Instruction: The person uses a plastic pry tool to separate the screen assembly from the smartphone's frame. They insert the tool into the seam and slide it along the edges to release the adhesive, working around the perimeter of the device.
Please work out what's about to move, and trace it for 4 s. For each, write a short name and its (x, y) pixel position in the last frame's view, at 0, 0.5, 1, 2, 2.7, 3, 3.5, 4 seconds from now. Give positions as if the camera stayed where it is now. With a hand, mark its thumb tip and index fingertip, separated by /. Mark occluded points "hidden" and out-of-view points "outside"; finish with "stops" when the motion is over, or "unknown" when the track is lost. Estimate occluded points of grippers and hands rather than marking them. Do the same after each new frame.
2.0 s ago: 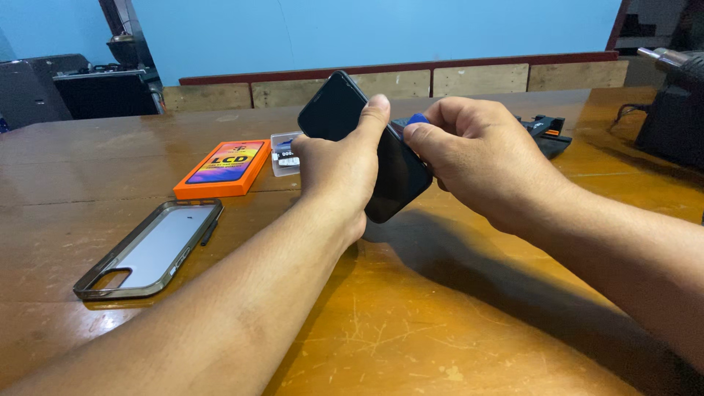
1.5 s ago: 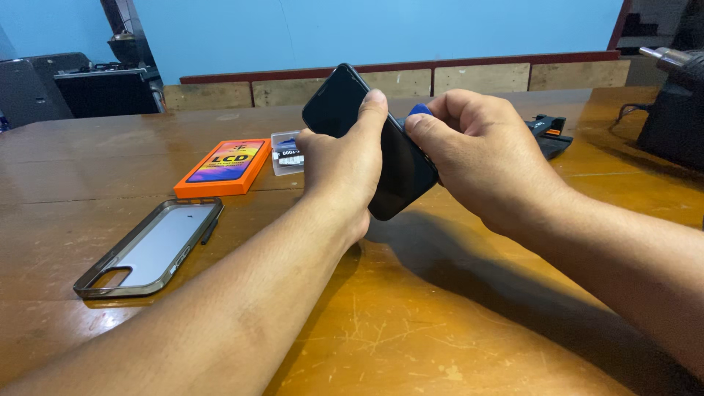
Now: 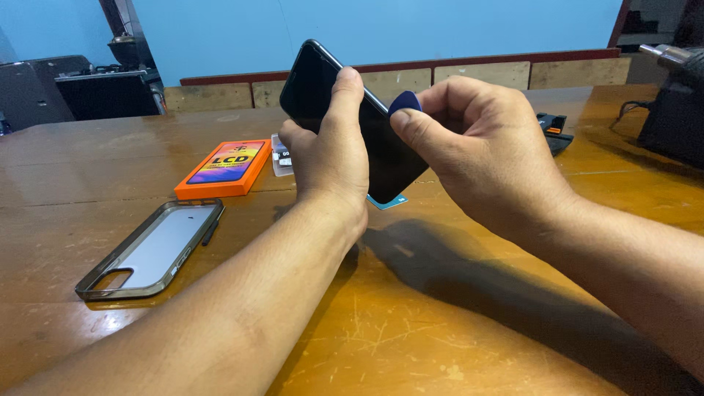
black smartphone: (355, 121) (360, 117) (367, 119) (382, 131) (384, 140) (382, 141) (384, 141) (389, 139)
blue plastic pry pick: (404, 103) (411, 90) (414, 85) (416, 91) (416, 102) (416, 101) (422, 99) (423, 93)
left hand: (351, 74)/(324, 103) (362, 73)/(323, 99) (371, 77)/(328, 99) (383, 89)/(345, 110) (386, 91)/(353, 119) (386, 97)/(353, 120) (390, 97)/(355, 120) (395, 95)/(352, 115)
right hand: (401, 117)/(401, 124) (405, 100)/(401, 111) (408, 95)/(403, 107) (414, 96)/(403, 110) (415, 103)/(405, 121) (414, 105)/(408, 124) (419, 102)/(412, 124) (421, 97)/(413, 116)

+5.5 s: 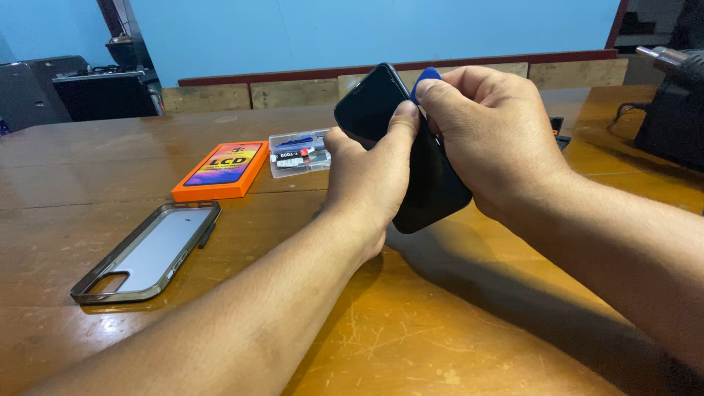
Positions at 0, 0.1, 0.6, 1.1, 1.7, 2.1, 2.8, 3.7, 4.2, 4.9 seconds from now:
black smartphone: (404, 148) (405, 149) (425, 153) (355, 157) (345, 166) (324, 162) (376, 163) (402, 162) (393, 139) (395, 143)
blue plastic pry pick: (425, 80) (425, 80) (451, 44) (427, 186) (417, 176) (406, 174) (445, 142) (466, 109) (461, 72) (453, 68)
left hand: (413, 102)/(362, 125) (413, 103)/(362, 127) (426, 106)/(379, 134) (335, 123)/(350, 126) (284, 119)/(342, 132) (252, 103)/(301, 118) (325, 126)/(358, 128) (380, 143)/(411, 156) (396, 135)/(401, 148) (400, 138)/(399, 141)
right hand: (427, 83)/(414, 97) (427, 83)/(415, 97) (447, 54)/(441, 74) (425, 186)/(439, 203) (411, 176)/(420, 191) (409, 159)/(396, 179) (453, 131)/(439, 148) (476, 99)/(457, 108) (466, 65)/(456, 75) (452, 71)/(449, 89)

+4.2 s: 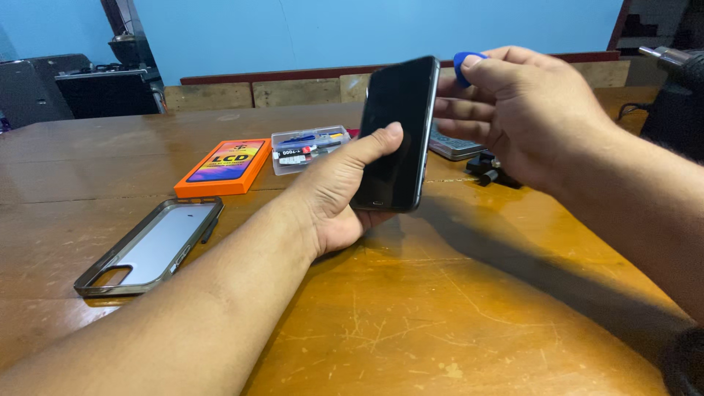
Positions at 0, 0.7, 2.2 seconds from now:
blue plastic pry pick: (465, 66) (457, 61) (432, 111)
right hand: (470, 58)/(461, 69) (457, 65)/(453, 83) (430, 112)/(430, 131)

